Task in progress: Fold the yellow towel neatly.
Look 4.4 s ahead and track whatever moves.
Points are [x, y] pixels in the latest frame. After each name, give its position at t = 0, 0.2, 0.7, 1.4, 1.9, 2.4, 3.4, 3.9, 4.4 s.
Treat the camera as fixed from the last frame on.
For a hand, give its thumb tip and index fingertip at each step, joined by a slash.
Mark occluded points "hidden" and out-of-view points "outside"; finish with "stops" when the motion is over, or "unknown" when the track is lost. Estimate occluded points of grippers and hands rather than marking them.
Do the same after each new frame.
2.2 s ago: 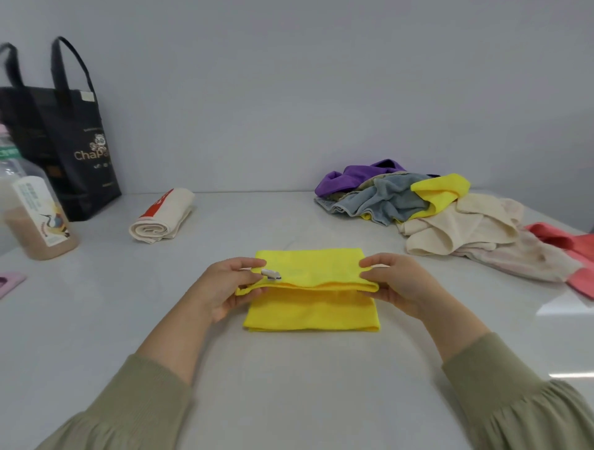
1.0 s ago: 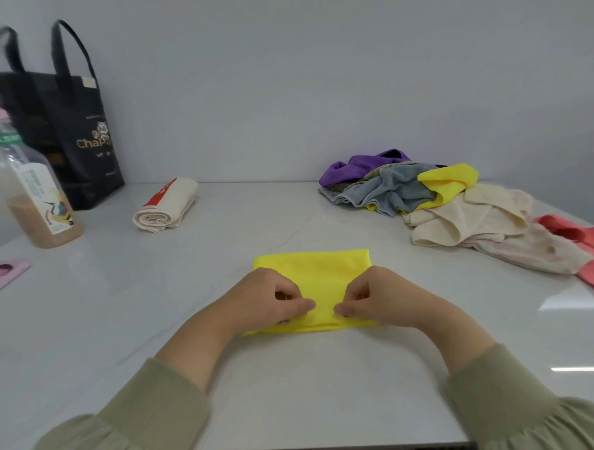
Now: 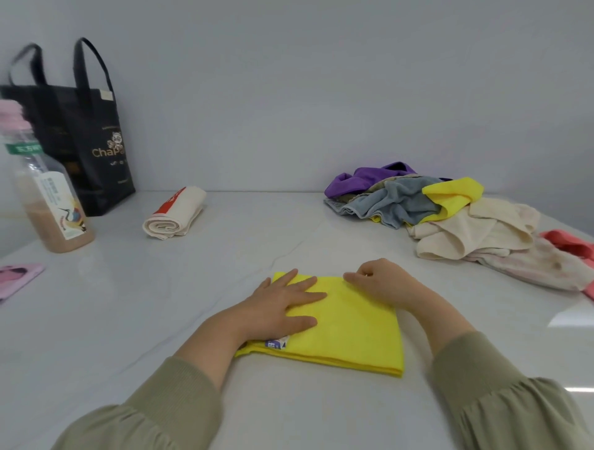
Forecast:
yellow towel: [329, 324] [331, 318] [334, 315] [325, 325] [325, 321] [332, 308] [326, 291] [329, 298] [330, 299]
left hand: [316, 318]/[324, 289] [303, 274]/[299, 257] [267, 272]/[271, 282] [288, 277]/[287, 281] [288, 281]/[264, 288] [283, 275]/[282, 276] [288, 279]/[289, 268] [291, 302]/[301, 282] [320, 299]/[324, 270]
right hand: [344, 272]/[358, 288] [361, 280]/[368, 282] [366, 304]/[394, 333] [353, 299]/[365, 312] [350, 286]/[358, 287] [356, 276]/[357, 272] [359, 277]/[353, 262] [371, 298]/[358, 289] [361, 283]/[336, 269]

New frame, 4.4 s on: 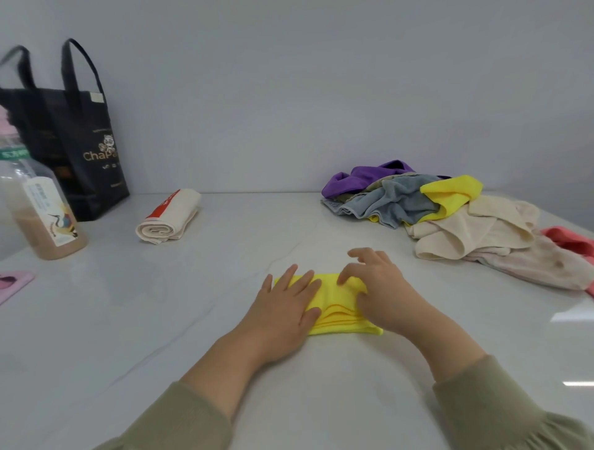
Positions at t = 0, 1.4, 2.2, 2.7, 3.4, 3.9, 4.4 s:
yellow towel: [328, 303] [326, 307] [331, 295] [338, 274] [273, 177] [218, 215] [213, 220]
left hand: [317, 303]/[321, 274] [317, 293]/[314, 278] [313, 302]/[275, 247] [293, 275]/[297, 275] [192, 243]/[203, 233] [182, 237]/[191, 230] [221, 241]/[224, 229]
right hand: [359, 287]/[333, 272] [340, 284]/[338, 282] [352, 285]/[345, 267] [361, 260]/[346, 272] [277, 178]/[270, 179] [217, 231]/[207, 216] [246, 233]/[251, 219]

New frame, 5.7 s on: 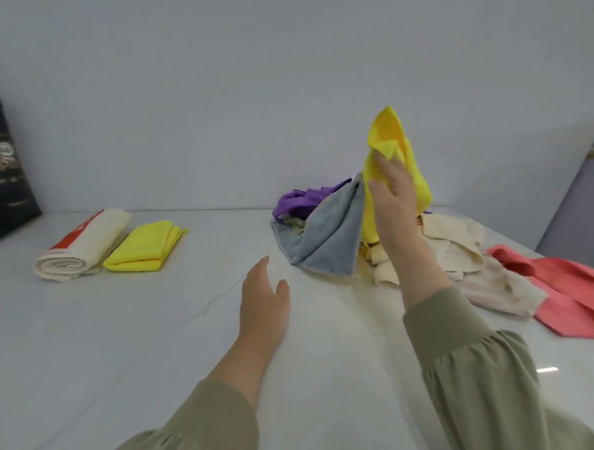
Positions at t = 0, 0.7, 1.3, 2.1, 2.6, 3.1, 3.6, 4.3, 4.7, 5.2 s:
yellow towel: [394, 172] [294, 214] [218, 315] [262, 301] [258, 304] [293, 291] [289, 304] [303, 370] [314, 353] [293, 382]
gray-blue towel: [329, 232] [294, 292] [299, 250] [370, 226] [366, 233] stops
left hand: [279, 279]/[264, 253] [293, 275]/[238, 226] [249, 297]/[225, 267] [284, 295]/[289, 258] [266, 314]/[245, 273] [189, 307]/[205, 289] [255, 329]/[250, 320] [190, 309]/[198, 279] [225, 296]/[230, 278] [201, 287]/[196, 272]
right hand: [371, 181]/[368, 157] [293, 134]/[260, 114] [275, 274]/[275, 250] [351, 241]/[358, 233] [292, 319]/[295, 296] [386, 246]/[382, 245] [318, 302]/[319, 301] [315, 298]/[325, 307] [334, 306]/[334, 298] [315, 309]/[330, 315]

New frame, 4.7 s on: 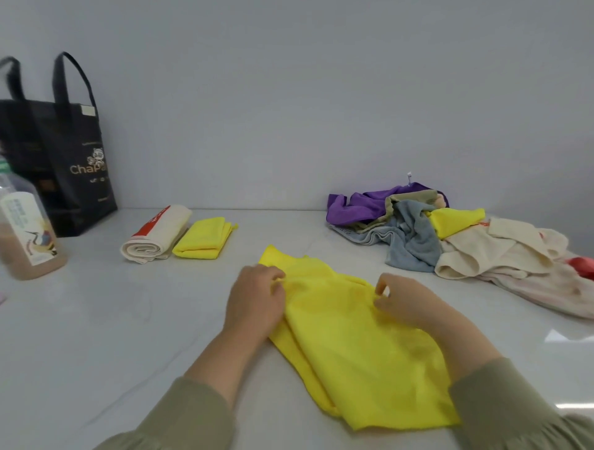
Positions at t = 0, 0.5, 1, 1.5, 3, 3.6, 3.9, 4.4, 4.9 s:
yellow towel: [353, 343] [334, 368] [341, 346] [340, 347] [330, 344] [330, 346] [329, 335] [322, 317] [320, 312]
left hand: [278, 281]/[281, 266] [257, 272]/[252, 261] [254, 268]/[257, 263] [248, 281]/[236, 266] [317, 334]/[313, 344] [266, 268]/[274, 279] [261, 270]/[266, 263] [247, 247]/[241, 234] [246, 241]/[248, 240]
right hand: [374, 298]/[375, 292] [357, 300]/[370, 306] [378, 264]/[376, 263] [352, 324]/[345, 290] [356, 377]/[326, 316] [359, 290]/[360, 290] [350, 273]/[358, 267] [371, 245]/[374, 254] [365, 252]/[374, 255]

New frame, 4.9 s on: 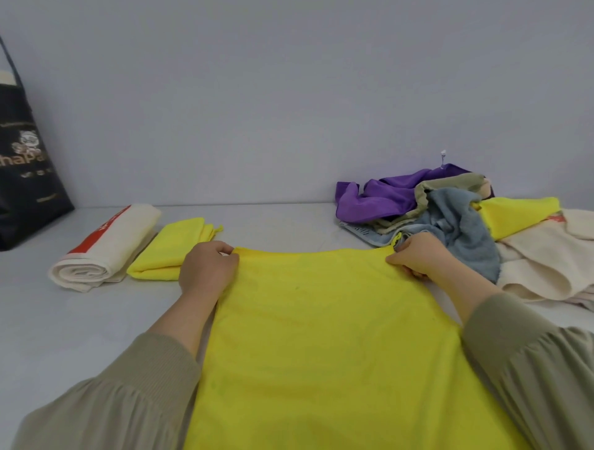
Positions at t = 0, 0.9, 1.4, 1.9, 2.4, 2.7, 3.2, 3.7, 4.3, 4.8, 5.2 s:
yellow towel: [334, 348] [334, 310] [346, 333] [356, 367] [354, 369] [348, 364] [349, 362] [350, 368] [357, 374] [357, 372] [353, 369]
left hand: [231, 252]/[234, 249] [239, 216]/[248, 199] [228, 276]/[228, 276] [205, 352]/[223, 339] [211, 350]/[227, 335] [211, 355]/[230, 341] [214, 382]/[229, 388] [200, 404]/[230, 404] [291, 446]/[291, 403] outside/[285, 448] [296, 439]/[295, 382]
right hand: [391, 260]/[406, 265] [394, 198]/[384, 195] [433, 272]/[429, 262] [509, 332]/[499, 332] [493, 336]/[490, 337] [484, 357]/[482, 351] [496, 380]/[474, 377] [501, 397]/[484, 407] [503, 408]/[509, 424] [501, 397]/[496, 409] [495, 373]/[476, 344]

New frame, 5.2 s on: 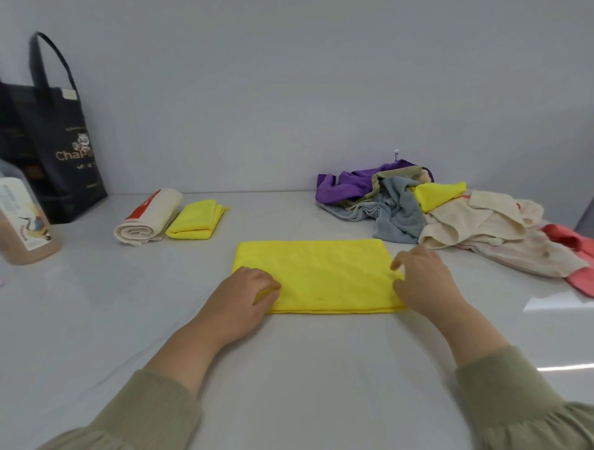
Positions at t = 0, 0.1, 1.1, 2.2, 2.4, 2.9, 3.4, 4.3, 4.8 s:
yellow towel: [316, 276] [316, 276] [317, 291] [344, 335] [345, 331] [324, 325] [321, 328] [313, 289] [313, 269]
left hand: [281, 292]/[282, 286] [284, 299]/[279, 280] [292, 281]/[279, 260] [282, 281]/[263, 259] [285, 279]/[278, 256] [278, 248]/[271, 224] [268, 259]/[252, 247] [260, 226]/[265, 222] [267, 253]/[265, 244]
right hand: [398, 277]/[391, 265] [375, 282]/[370, 264] [344, 263]/[351, 247] [320, 268]/[329, 250] [324, 249]/[336, 238] [343, 240]/[350, 221] [345, 249]/[352, 251] [343, 225]/[342, 222] [357, 248]/[357, 243]

